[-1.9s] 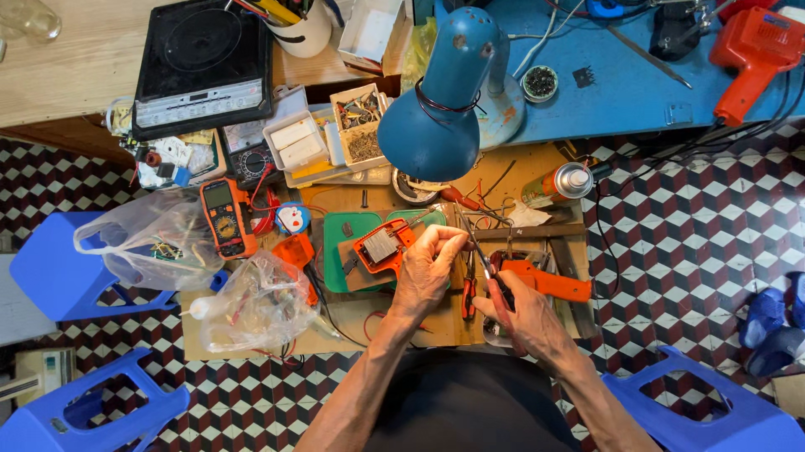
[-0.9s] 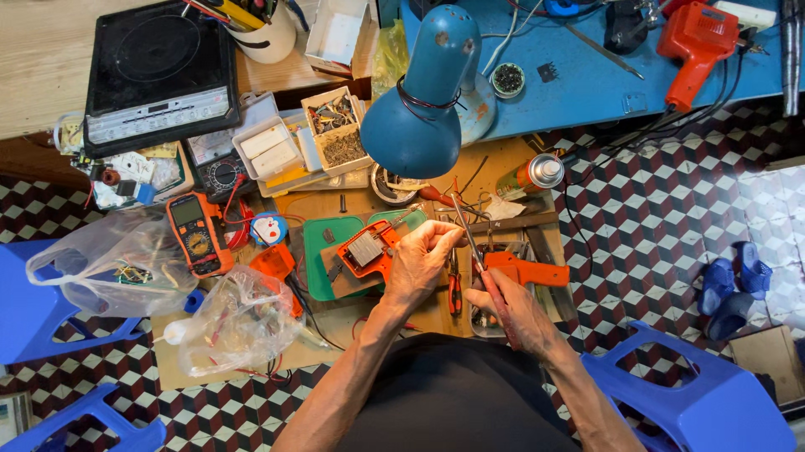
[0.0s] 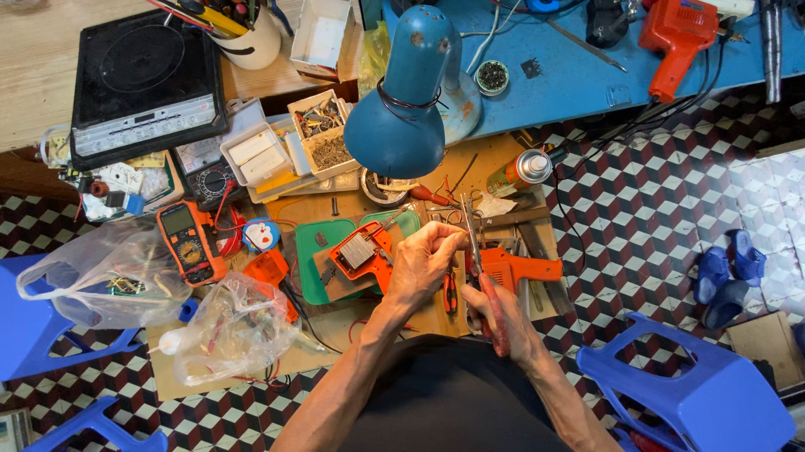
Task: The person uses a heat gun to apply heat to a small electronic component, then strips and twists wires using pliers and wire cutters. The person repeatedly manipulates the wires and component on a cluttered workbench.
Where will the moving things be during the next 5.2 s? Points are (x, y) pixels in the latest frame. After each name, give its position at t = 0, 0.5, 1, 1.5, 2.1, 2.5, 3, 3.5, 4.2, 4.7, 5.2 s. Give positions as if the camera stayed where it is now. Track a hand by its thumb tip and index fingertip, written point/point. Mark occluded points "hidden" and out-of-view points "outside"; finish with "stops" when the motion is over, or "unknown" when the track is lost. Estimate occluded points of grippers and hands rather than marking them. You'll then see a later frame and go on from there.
red-handled scissors: (482, 276) (487, 277) (500, 275) (473, 281) (449, 285) (438, 294) (443, 281) stops
black cable with red and white wires: (464, 232) (469, 236) (463, 238) (442, 240) (411, 254) (399, 283) (373, 278) (398, 292) (426, 295) stops
left hand: (458, 235)/(461, 235) (463, 239)/(467, 240) (455, 237)/(460, 241) (433, 237)/(446, 241) (406, 246)/(416, 245) (392, 279)/(403, 280) (370, 272)/(383, 269) (377, 268)/(386, 253) (422, 304)/(428, 290) (422, 303)/(426, 297) (420, 296)/(419, 296)
right hand: (473, 287)/(474, 311) (475, 297)/(469, 312) (487, 288)/(484, 309) (458, 300)/(483, 313) (442, 312)/(447, 324) (425, 326)/(446, 313) (513, 302)/(514, 297) (414, 314)/(407, 313) (442, 279)/(432, 282) (433, 289)/(426, 289) (432, 290)/(430, 290)

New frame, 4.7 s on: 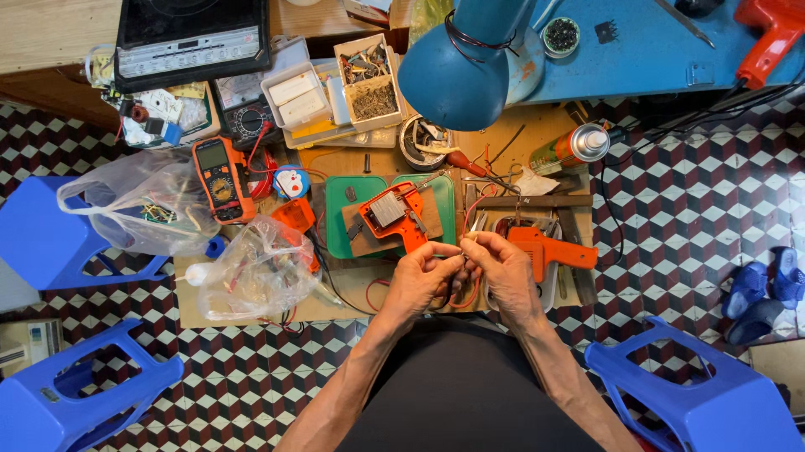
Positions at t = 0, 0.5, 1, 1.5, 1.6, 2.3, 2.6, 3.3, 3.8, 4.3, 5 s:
black cable with red and white wires: (463, 254) (462, 255) (466, 251) (459, 252) (454, 251) (428, 254) (427, 273) (455, 263) (447, 258) (439, 269) (446, 246)
orange soldering gun with vents: (542, 250) (542, 250) (542, 250) (542, 250) (542, 250) (542, 250) (539, 251) (657, 159) (680, 40) (661, 56) (661, 56)
left hand: (457, 259)/(460, 255) (455, 253)/(452, 254) (456, 249)/(461, 250) (455, 260)/(460, 254) (453, 259)/(458, 254) (428, 260)/(427, 250) (425, 282)/(426, 271) (452, 270)/(454, 261) (434, 282)/(442, 262) (434, 280)/(441, 269) (439, 262)/(443, 239)
right hand: (471, 246)/(462, 246) (468, 248)/(466, 249) (478, 242)/(469, 242) (469, 246)/(458, 246) (468, 258)/(459, 255) (596, 267)/(611, 249) (560, 260)/(563, 226) (653, 195)/(703, 167) (663, 71)/(714, 61) (536, 265)/(541, 264) (533, 292)/(540, 274)

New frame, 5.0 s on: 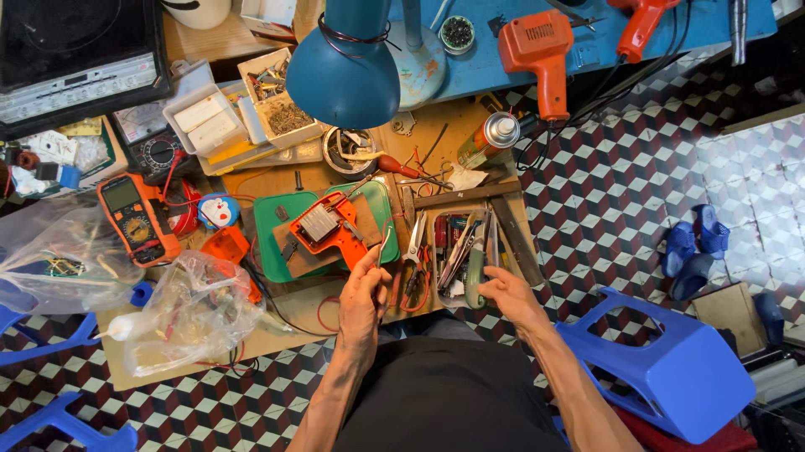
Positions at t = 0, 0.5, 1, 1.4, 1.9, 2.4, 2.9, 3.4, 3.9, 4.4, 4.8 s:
black cable with red and white wires: (381, 254) (398, 222) (378, 204) (376, 197) (380, 197) (381, 200) (382, 199) (376, 199) (376, 199) (378, 204) (383, 208)
green-handled knife: (475, 270) (465, 266) (377, 224) (367, 212) (376, 218) (376, 222) (377, 224) (371, 226) (371, 228) (371, 227) (381, 227)
left hand: (374, 270)/(378, 248) (391, 241)/(397, 229) (373, 215)/(379, 212) (372, 212)/(380, 204) (371, 212)/(381, 201) (375, 215)/(382, 204) (373, 214)/(384, 203) (363, 216)/(382, 204) (364, 217)/(381, 205) (371, 220)/(386, 209) (376, 222)/(389, 211)
right hand: (477, 285)/(483, 267) (465, 248)/(450, 217) (388, 234)/(385, 196) (384, 224)/(384, 188) (388, 223)/(388, 189) (391, 226)/(387, 193) (397, 222)/(388, 197) (388, 235)/(383, 199) (388, 235)/(385, 200) (390, 234)/(385, 206) (402, 229)/(395, 209)

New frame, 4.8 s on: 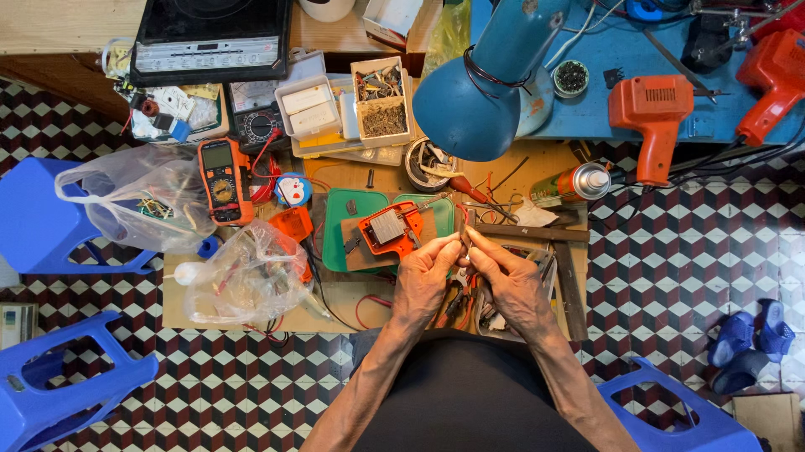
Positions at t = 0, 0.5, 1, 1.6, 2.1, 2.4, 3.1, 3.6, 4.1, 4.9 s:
black cable with red and white wires: (463, 232) (468, 228) (464, 232) (465, 233) (470, 236) (472, 237) (466, 233) (468, 232) (470, 233) (476, 242)
green-handled knife: (468, 255) (469, 258) (466, 257) (467, 257) (499, 292) (499, 292) (472, 261) (474, 260) (485, 279) (494, 293)
right hand: (477, 257)/(471, 234) (478, 265)/(477, 229) (472, 264)/(470, 234) (476, 264)/(471, 238) (491, 258)/(477, 236) (495, 256)/(472, 240) (475, 269)/(475, 237) (477, 269)/(473, 237) (479, 264)/(476, 237) (489, 267)/(482, 244)

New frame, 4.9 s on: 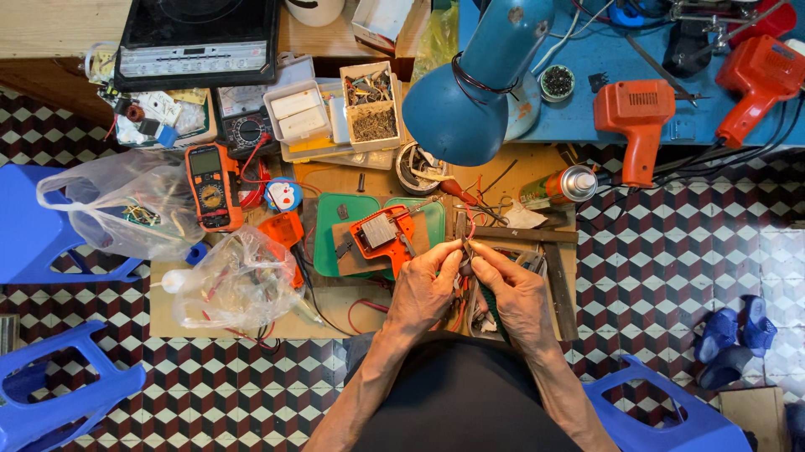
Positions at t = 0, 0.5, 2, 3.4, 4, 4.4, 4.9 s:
black cable with red and white wires: (467, 241) (453, 250) (474, 249) (469, 262) (473, 258) (469, 260) (479, 260)
green-handled knife: (485, 291) (587, 280) (490, 308) (498, 270) (498, 265) (498, 278) (506, 281)
left hand: (456, 253)/(463, 241) (436, 261)/(447, 249) (466, 271)/(474, 253) (456, 252)/(464, 261) (464, 256)/(471, 257) (463, 250)/(469, 256) (471, 251)/(479, 258)
right hand: (480, 266)/(472, 244) (581, 247)/(582, 227) (485, 271)/(477, 245) (477, 259)/(476, 265) (480, 259)/(481, 267) (478, 271)/(479, 266) (488, 270)/(487, 267)

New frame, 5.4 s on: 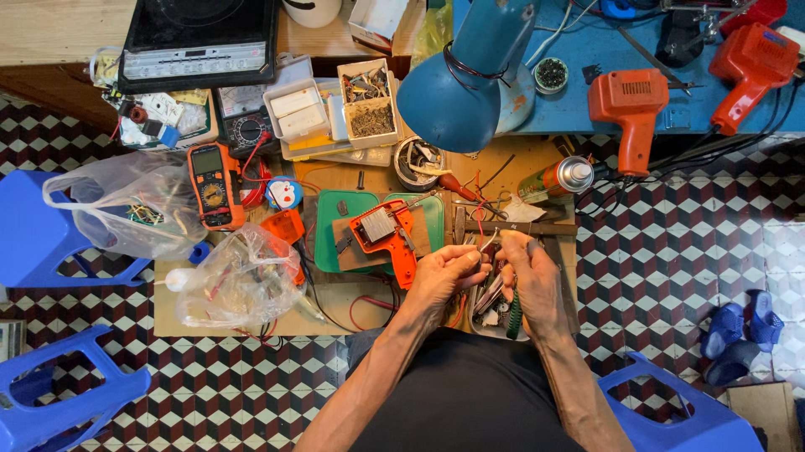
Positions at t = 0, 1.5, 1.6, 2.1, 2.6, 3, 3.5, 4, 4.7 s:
black cable with red and white wires: (483, 250) (461, 250) (461, 250) (465, 251) (468, 254) (471, 252) (475, 256) (484, 258) (476, 239)
green-handled knife: (516, 305) (484, 313) (485, 313) (484, 308) (492, 310) (503, 316) (509, 275) (517, 290) (529, 314)
left hand: (474, 253)/(479, 250) (453, 245)/(463, 252) (454, 243)/(465, 251) (456, 250)/(461, 255) (459, 247)/(468, 264) (462, 249)/(471, 257) (467, 249)/(471, 250) (469, 249)/(477, 258) (469, 247)/(472, 238)
right hand: (515, 246)/(502, 238) (467, 274)/(466, 251) (467, 274)/(466, 253) (471, 267)/(472, 256) (486, 262)/(474, 259) (487, 255)/(478, 256) (489, 256)/(486, 261) (497, 253)/(490, 253) (519, 258)/(499, 258)

